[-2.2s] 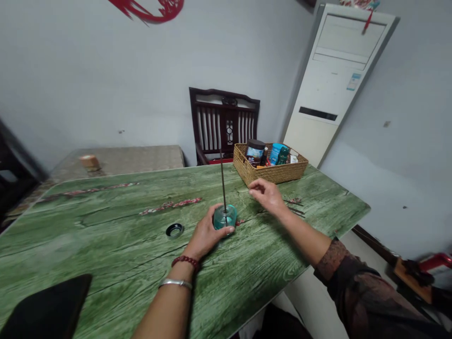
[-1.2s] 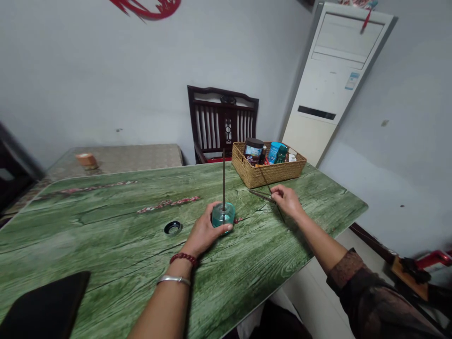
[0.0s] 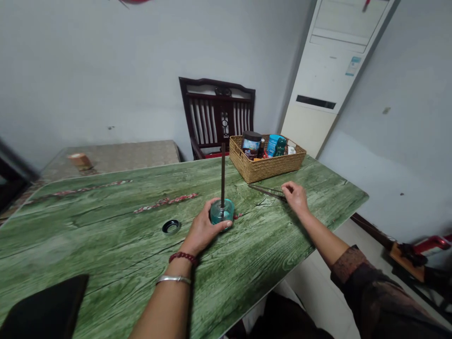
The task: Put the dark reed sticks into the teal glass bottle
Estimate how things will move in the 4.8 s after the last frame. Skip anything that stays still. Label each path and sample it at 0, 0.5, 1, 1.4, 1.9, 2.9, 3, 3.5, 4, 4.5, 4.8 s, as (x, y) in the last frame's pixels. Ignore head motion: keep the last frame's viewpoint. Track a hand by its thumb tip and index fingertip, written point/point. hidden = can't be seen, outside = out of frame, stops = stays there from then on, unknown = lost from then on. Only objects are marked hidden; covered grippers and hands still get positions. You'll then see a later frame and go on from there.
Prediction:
dark reed stick: hidden hidden (270, 197) (271, 192) (247, 163) (207, 181) stops
dark reed stick: hidden hidden hidden hidden hidden hidden (272, 199) (267, 204) (258, 158) (228, 174) hidden
right hand: (282, 188)/(279, 189) (279, 201)/(277, 200) (276, 198)/(274, 196) (276, 189)/(274, 189) (242, 168)/(245, 168) (277, 201)/(275, 199) (276, 204)/(275, 202) (277, 205)/(275, 207) (253, 164)/(256, 165) (225, 179)/(229, 177) (243, 192)/(241, 187)

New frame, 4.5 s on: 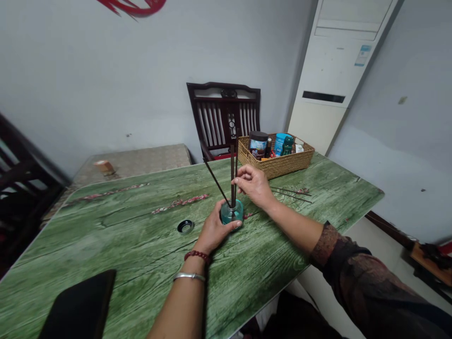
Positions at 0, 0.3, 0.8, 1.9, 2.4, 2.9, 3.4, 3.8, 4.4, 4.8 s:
dark reed stick: (290, 196) (290, 196) (282, 192) (282, 185) (250, 158) (230, 181) hidden hidden hidden hidden
dark reed stick: (288, 190) (288, 190) (288, 190) (288, 190) (288, 190) (288, 190) (283, 188) (282, 189) (258, 163) (242, 169)
right hand: (233, 180)/(237, 178) (252, 191)/(249, 187) (287, 196)/(284, 195) (281, 186)/(279, 185) (243, 169)/(247, 168) (235, 196)/(235, 192) (287, 188)/(284, 188) (284, 189)/(282, 188) (245, 177)/(249, 176) (235, 181)/(239, 180)

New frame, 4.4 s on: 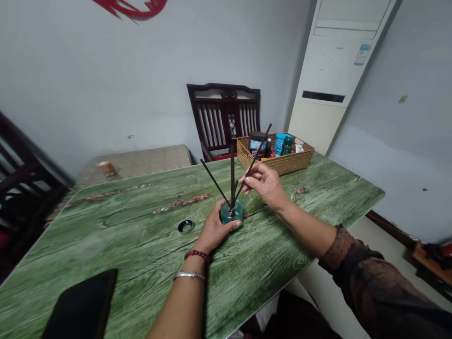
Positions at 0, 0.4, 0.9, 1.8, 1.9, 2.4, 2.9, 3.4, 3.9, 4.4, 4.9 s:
teal glass bottle: (232, 213) (231, 213) (232, 211) (217, 183) (216, 182) (216, 182) (216, 182) (216, 182) (224, 196) (235, 217) (235, 215)
bunch of dark reed sticks: hidden hidden (226, 181) (206, 155) (207, 155) (207, 155) (207, 155) (207, 155) (213, 168) (223, 174) (259, 140)
dark reed stick: (253, 163) (239, 168) hidden hidden hidden hidden hidden hidden hidden hidden hidden
left hand: (240, 221)/(230, 202) (240, 221)/(231, 203) (240, 221)/(230, 203) (217, 183)/(203, 173) (209, 182)/(196, 177) (196, 205)/(180, 184) (204, 213)/(192, 192) (216, 184)/(197, 176) (228, 196)/(218, 184) (237, 223)/(229, 202) (196, 221)/(188, 212)
right hand: (244, 177)/(248, 176) (234, 181)/(238, 180) (254, 191)/(252, 193) (243, 198)/(241, 200) (243, 199)/(242, 199) (252, 173)/(246, 155) (246, 198)/(240, 184) (243, 188)/(239, 185) (228, 193)/(236, 175) (223, 195)/(223, 199) (247, 164)/(244, 169)

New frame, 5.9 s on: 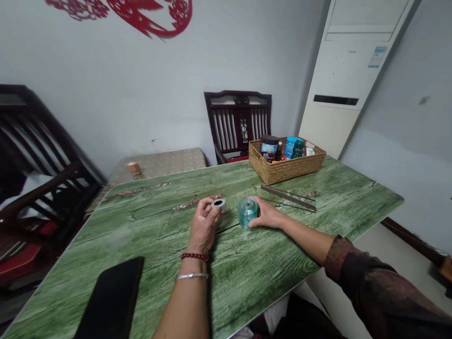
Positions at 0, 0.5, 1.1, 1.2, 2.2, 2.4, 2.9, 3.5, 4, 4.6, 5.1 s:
teal glass bottle: (248, 213) (239, 214) (240, 213) (240, 213) (240, 212) (240, 213) (240, 213) (240, 212) (240, 213) (239, 213) (237, 215)
silver ring cap: (219, 204) (230, 206) (232, 207) (232, 207) (236, 206) (236, 206) (239, 206) (236, 206) (234, 207) stops
left hand: (219, 206)/(212, 203) (234, 210)/(228, 202) (237, 212)/(230, 202) (237, 211)/(230, 202) (241, 214)/(238, 200) (242, 208)/(237, 198) (243, 213)/(242, 199) (242, 211)/(238, 202) (242, 211)/(236, 203) (241, 212)/(235, 204) (238, 208)/(232, 204)
right hand: (248, 226)/(248, 199) (229, 230)/(232, 206) (228, 230)/(232, 207) (228, 229)/(232, 207) (229, 230)/(233, 205) (229, 230)/(232, 206) (229, 231)/(232, 205) (230, 230)/(233, 205) (230, 231)/(233, 204) (230, 231)/(232, 205) (228, 233)/(231, 207)

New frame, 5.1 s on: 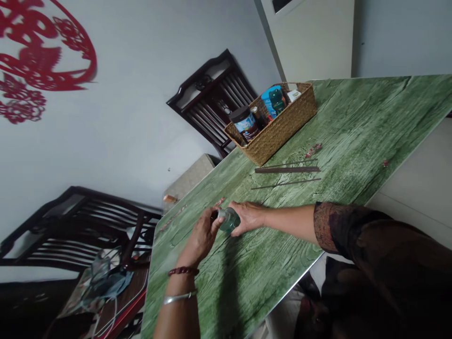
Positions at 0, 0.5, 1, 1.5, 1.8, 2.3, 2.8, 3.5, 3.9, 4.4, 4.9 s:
left hand: (223, 217)/(221, 211) (226, 221)/(226, 211) (226, 219)/(223, 206) (226, 219)/(230, 207) (227, 224)/(230, 206) (228, 223)/(223, 202) (229, 219)/(232, 210) (187, 254)/(202, 255) (211, 251)/(216, 259) (215, 251)/(214, 263) (213, 236)/(208, 229)
right hand: (231, 238)/(227, 210) (231, 238)/(227, 210) (233, 236)/(229, 211) (234, 235)/(229, 210) (235, 235)/(228, 212) (234, 235)/(229, 212) (236, 235)/(229, 212) (222, 217)/(232, 200) (241, 205)/(267, 205) (251, 215)/(274, 211) (240, 226)/(245, 206)

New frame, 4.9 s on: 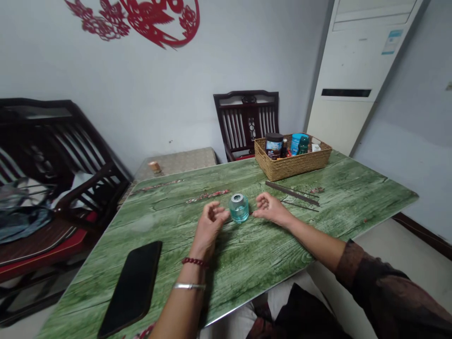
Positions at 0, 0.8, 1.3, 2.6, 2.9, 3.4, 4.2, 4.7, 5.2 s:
silver ring cap: (237, 200) (236, 200) (236, 200) (203, 212) stops
dark reed stick: (292, 204) (292, 204) (292, 204) (292, 204) (292, 204) (282, 201) (243, 172) (230, 177) (230, 177)
left hand: (230, 211)/(221, 206) (244, 202)/(241, 193) (240, 203)/(236, 191) (217, 202)/(210, 194) (246, 212)/(234, 191) (246, 214)/(238, 195) stops
right hand: (251, 216)/(257, 204) (234, 217)/(237, 201) (233, 219)/(237, 200) (232, 221)/(237, 199) (247, 215)/(247, 195) (287, 199)/(287, 201) (237, 180)/(240, 178) (282, 185)/(278, 186) (293, 196)/(292, 195)

